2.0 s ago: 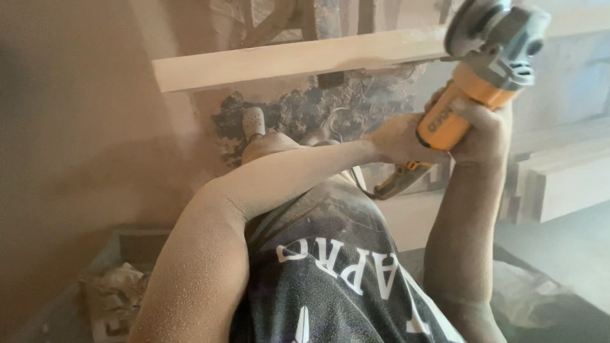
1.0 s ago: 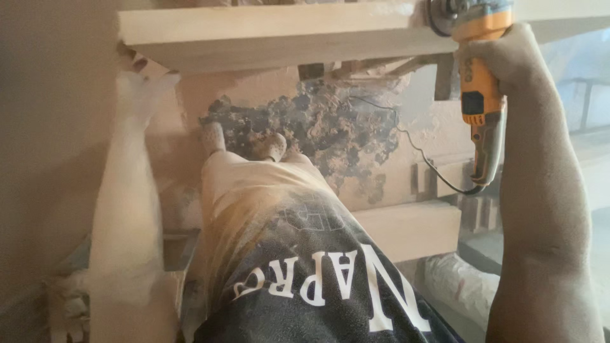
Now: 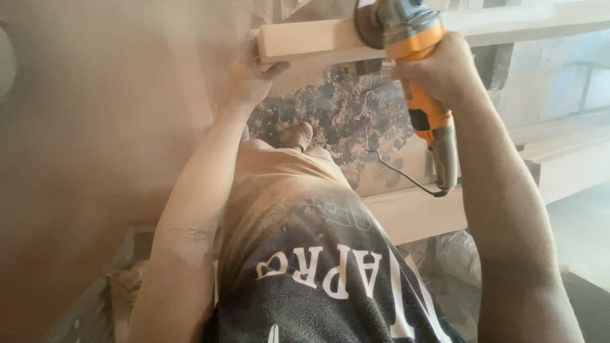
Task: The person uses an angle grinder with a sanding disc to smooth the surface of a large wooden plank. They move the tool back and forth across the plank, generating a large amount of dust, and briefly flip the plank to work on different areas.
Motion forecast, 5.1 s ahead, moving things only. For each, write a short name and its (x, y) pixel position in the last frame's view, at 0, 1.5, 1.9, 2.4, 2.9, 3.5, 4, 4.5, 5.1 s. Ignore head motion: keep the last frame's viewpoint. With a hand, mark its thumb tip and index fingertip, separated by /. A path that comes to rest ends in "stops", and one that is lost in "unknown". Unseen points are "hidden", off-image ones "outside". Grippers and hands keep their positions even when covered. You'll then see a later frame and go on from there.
orange and grey angle grinder with sanding disc: (417, 61) (449, 68) (535, 64) (492, 59) (433, 56) (379, 71) (326, 73) (386, 71) (560, 64)
left hand: (291, 60)/(274, 29) (279, 67)/(264, 44) (275, 60)/(263, 39) (279, 65)/(267, 43) (284, 67)/(270, 42) (288, 63)/(278, 42) (291, 60)/(279, 38) (266, 63)/(265, 35) outside/(269, 20)
right hand: (397, 76)/(409, 59) (426, 84)/(439, 67) (510, 70)/(519, 58) (470, 68)/(479, 54) (410, 69)/(422, 52) (358, 87)/(368, 70) (306, 93)/(318, 76) (370, 92)/(380, 74) (540, 77)/(549, 65)

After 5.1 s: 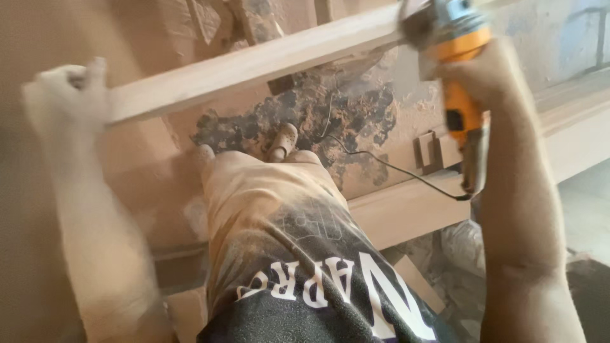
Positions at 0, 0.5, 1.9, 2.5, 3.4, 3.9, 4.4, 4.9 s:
orange and grey angle grinder with sanding disc: (461, 59) (501, 37) outside outside (521, 1) (460, 23) outside outside
left hand: (97, 59)/(101, 80) (90, 63)/(92, 78) (289, 21)/(266, 1) (262, 44)/(260, 23) (287, 24)/(278, 2) (301, 20)/outside outside outside
right hand: (441, 77)/(452, 60) (478, 53)/(490, 36) (591, 15)/outside outside (497, 26)/(508, 6) (450, 50)/(456, 29) (554, 26)/(560, 4) outside

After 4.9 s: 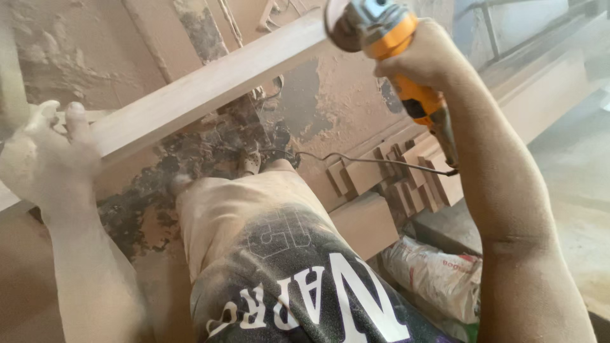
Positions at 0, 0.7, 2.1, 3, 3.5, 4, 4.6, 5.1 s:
orange and grey angle grinder with sanding disc: (396, 50) (417, 30) (441, 22) (332, 133) (94, 211) (36, 268) outside outside
left hand: (73, 122)/(61, 121) (69, 123)/(44, 103) (71, 108)/(41, 96) (129, 194)/(128, 184) (139, 281)/(137, 226) (98, 315)/(95, 256) outside outside
right hand: (380, 75)/(388, 52) (396, 50)/(408, 27) (420, 39)/(429, 21) (320, 141)/(326, 113) (64, 230)/(59, 207) outside outside outside

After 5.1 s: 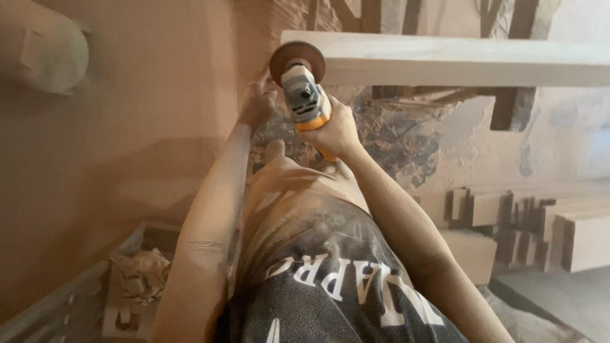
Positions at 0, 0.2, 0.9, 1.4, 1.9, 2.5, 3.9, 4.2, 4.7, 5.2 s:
orange and grey angle grinder with sanding disc: (312, 116) (312, 112) (371, 123) (444, 123) (525, 123) (606, 121) outside outside outside outside
large pale wooden plank: (457, 62) (457, 62) (457, 62) (457, 62) (457, 62) (457, 62) (499, 61) (504, 59) (511, 47) (447, 35)
left hand: (273, 88)/(275, 55) (269, 92)/(272, 58) (266, 77)/(271, 60) (271, 7)/(274, 4) (439, 8)/outside (595, 49)/(591, 22) (590, 59)/(584, 38) (582, 64)/(580, 35) (581, 27)/(581, 9) outside
right hand: (299, 129)/(311, 103) (301, 128)/(314, 104) (355, 133)/(366, 114) (430, 130)/(437, 115) (512, 127)/(518, 114) (595, 122)/(603, 109) outside outside outside outside/(606, 188)

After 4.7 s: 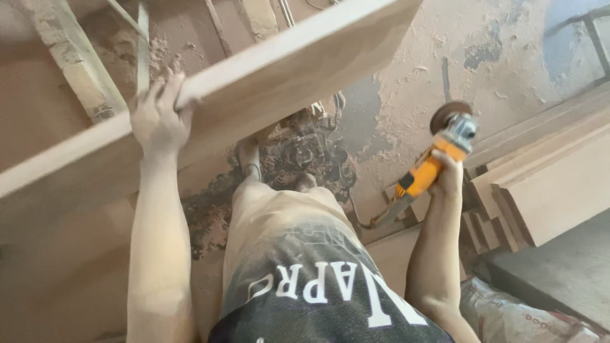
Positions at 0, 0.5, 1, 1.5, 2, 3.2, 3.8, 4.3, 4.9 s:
orange and grey angle grinder with sanding disc: (440, 156) (422, 202) (367, 190) (338, 183) (350, 242) (295, 236) (319, 248) (260, 222) (99, 269)
large pale wooden plank: (229, 100) (214, 100) (224, 106) (179, 115) (182, 116) (202, 137) (208, 136) (217, 139) (217, 139)
left hand: (194, 94)/(182, 78) (179, 19)/(180, 29) (183, 27)/(183, 31) (170, 138)/(179, 149) (183, 138)/(196, 135) (180, 185)/(191, 173) (181, 180)/(194, 175) (212, 236)/(214, 242) (129, 286)/(128, 269)
right hand: (435, 154)/(435, 142) (417, 200)/(421, 189) (359, 186)/(370, 175) (329, 189)/(333, 170) (341, 247)/(345, 227) (288, 244)/(292, 224) (311, 255)/(316, 235) (255, 230)/(256, 208) (82, 288)/(91, 271)

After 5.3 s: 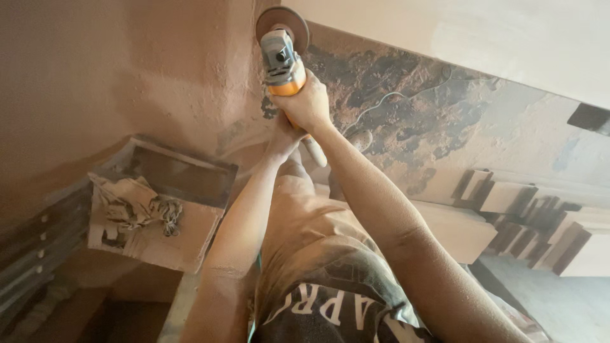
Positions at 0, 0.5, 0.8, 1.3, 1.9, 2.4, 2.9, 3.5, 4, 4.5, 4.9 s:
orange and grey angle grinder with sanding disc: (286, 82) (314, 88) (341, 95) (405, 113) (515, 129) (584, 153) outside outside outside outside outside
left hand: (315, 124)/(300, 96) (336, 128)/(325, 98) (355, 135)/(345, 107) (404, 150)/(395, 119) (503, 165)/(495, 133) (559, 184)/(552, 153) outside outside/(601, 179) outside (600, 214)/(580, 197) (560, 211)/(540, 193)
right hand: (273, 95)/(291, 74) (299, 100)/(316, 82) (326, 104)/(341, 90) (398, 120)/(408, 106) (512, 135)/(519, 124) (587, 155)/(588, 147) outside outside outside outside outside

